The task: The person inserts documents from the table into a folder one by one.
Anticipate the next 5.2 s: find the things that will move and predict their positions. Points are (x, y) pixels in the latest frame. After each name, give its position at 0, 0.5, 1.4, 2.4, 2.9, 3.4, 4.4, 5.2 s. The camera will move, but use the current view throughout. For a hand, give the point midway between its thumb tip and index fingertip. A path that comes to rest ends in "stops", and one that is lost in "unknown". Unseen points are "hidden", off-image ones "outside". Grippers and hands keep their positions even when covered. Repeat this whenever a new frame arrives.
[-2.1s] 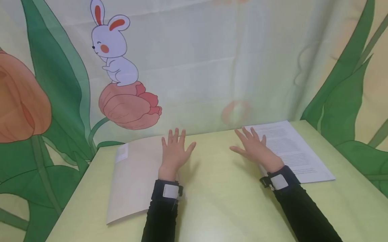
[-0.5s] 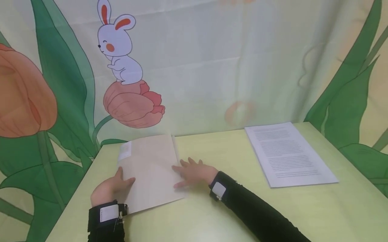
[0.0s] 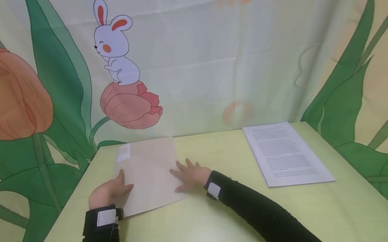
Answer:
beige folder with metal clip: (150, 176) (156, 177) (181, 174) (208, 172) (216, 173) stops
left hand: (129, 175) (138, 179) (164, 176) (188, 172) (198, 175) (203, 179) (218, 199) (222, 194)
right hand: (173, 177) (183, 178) (208, 176) (232, 178) (241, 182) (243, 183) (243, 183) (250, 168)

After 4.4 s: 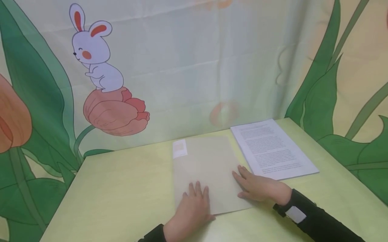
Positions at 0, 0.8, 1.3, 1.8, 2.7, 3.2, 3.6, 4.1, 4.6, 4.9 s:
beige folder with metal clip: (209, 175) (209, 174) (207, 171) (204, 168) (200, 177) (183, 179) (174, 180) stops
left hand: (209, 200) (213, 195) (215, 198) (205, 189) (180, 189) (154, 182) (138, 180) (141, 187) (146, 189) (147, 189)
right hand: (234, 182) (239, 167) (239, 163) unknown

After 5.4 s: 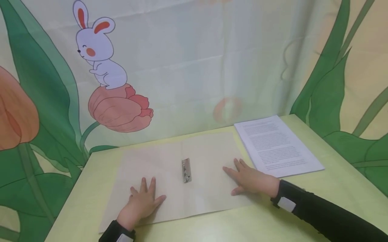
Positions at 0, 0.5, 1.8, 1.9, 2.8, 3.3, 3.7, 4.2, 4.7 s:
left hand: (160, 185) (171, 183) (185, 185) (185, 186) unknown

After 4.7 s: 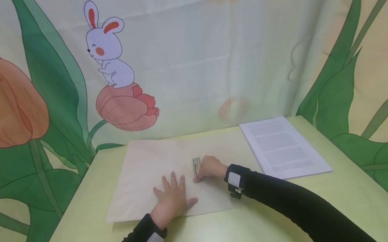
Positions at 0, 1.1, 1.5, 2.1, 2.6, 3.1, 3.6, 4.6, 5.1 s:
right hand: (198, 176) (200, 176) (200, 176) (199, 176) (198, 171) (194, 168) (191, 166) (192, 162) (190, 157)

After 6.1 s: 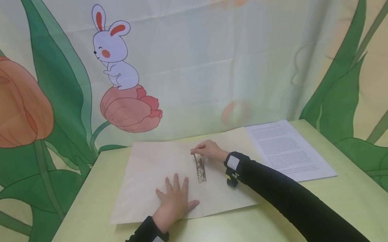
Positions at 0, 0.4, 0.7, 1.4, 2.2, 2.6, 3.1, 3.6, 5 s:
right hand: (191, 151) (193, 150) (194, 150) (196, 151) (196, 152) (197, 152) (203, 153) (213, 158) (239, 156)

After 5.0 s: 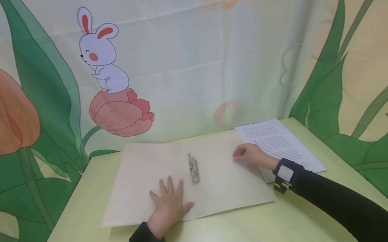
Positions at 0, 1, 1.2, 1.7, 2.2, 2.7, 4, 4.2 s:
right hand: (232, 156) (257, 149) (265, 146) (281, 143) (289, 142) (294, 143) (296, 145) (297, 145)

